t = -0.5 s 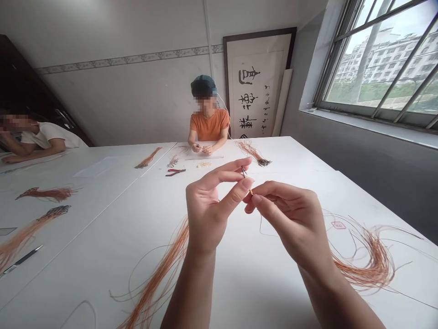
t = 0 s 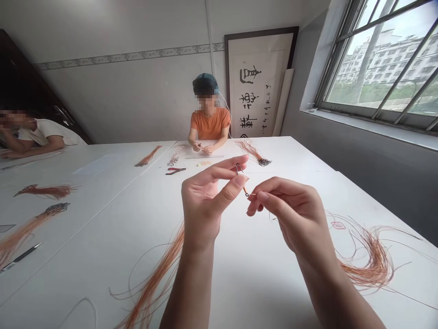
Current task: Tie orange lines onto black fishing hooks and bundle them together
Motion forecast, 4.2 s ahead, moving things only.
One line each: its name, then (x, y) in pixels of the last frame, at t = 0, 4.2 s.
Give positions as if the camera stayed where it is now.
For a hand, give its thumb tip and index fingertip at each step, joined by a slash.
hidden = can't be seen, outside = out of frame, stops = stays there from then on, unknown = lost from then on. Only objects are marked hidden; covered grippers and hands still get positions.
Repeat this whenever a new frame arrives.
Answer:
black fishing hook with orange line: (245, 191) (200, 178)
left hand: (247, 174)/(247, 184) (198, 166)/(195, 167)
right hand: (254, 192)/(252, 203) (282, 192)/(286, 159)

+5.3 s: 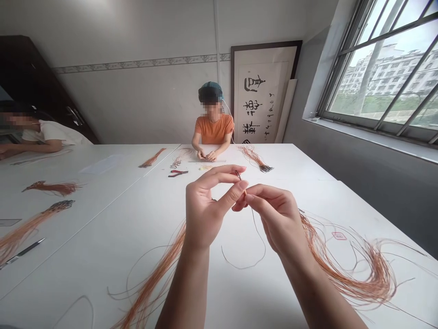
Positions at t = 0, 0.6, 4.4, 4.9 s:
black fishing hook with orange line: (245, 192) (245, 194) (220, 184) (235, 189)
left hand: (248, 183)/(246, 187) (249, 182)/(246, 189) (220, 172)/(218, 176) (238, 177)/(236, 183)

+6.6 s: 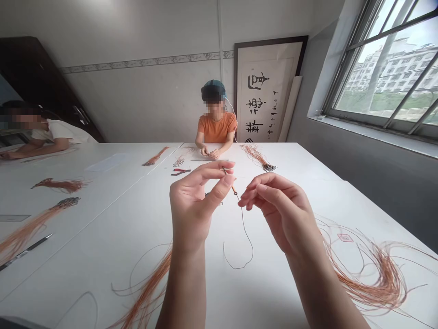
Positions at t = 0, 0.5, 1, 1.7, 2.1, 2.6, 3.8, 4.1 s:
black fishing hook with orange line: (234, 190) (240, 193) (242, 193) (246, 195) stops
left hand: (235, 176)/(235, 180) (241, 181)/(240, 187) (244, 182)/(244, 188) (248, 183)/(246, 190) (251, 181)/(250, 192) (251, 182)/(252, 193) (246, 184)/(248, 190) (247, 184)/(249, 189)
right hand: (252, 183)/(249, 192) (239, 196)/(234, 208) (238, 196)/(236, 210) (241, 200)/(241, 215) (245, 203)/(246, 218) (245, 202)/(246, 222) (243, 200)/(239, 215) (244, 199)/(238, 216)

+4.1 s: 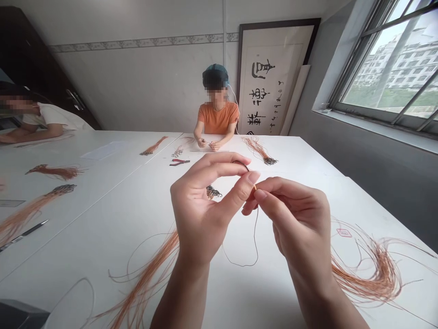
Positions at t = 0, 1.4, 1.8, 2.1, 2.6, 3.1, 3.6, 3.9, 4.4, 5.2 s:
right hand: (251, 192)/(246, 209) (252, 195)/(248, 209) (251, 194)/(249, 210) (252, 195)/(248, 211) (252, 196)/(250, 214) (251, 194)/(250, 212) (252, 195)/(251, 214) (253, 195)/(252, 216) (255, 198)/(257, 219) (254, 196)/(255, 219)

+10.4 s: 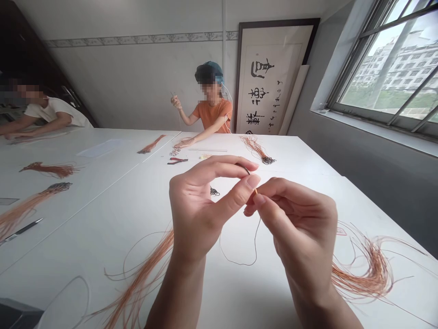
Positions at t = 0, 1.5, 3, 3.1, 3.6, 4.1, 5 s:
black fishing hook with orange line: (256, 191) (257, 192) (255, 188) (255, 188) (252, 186) (246, 187) (218, 180)
left hand: (259, 178)/(258, 185) (259, 181)/(262, 187) (257, 178)/(258, 187) (257, 178)/(257, 187) (252, 175)/(252, 185) (252, 183)/(248, 185) (182, 217)/(178, 209)
right hand: (253, 199)/(251, 217) (254, 198)/(253, 219) (252, 195)/(251, 216) (252, 195)/(251, 217) (247, 191)/(247, 212) (254, 169)/(250, 169) (223, 173)/(223, 176)

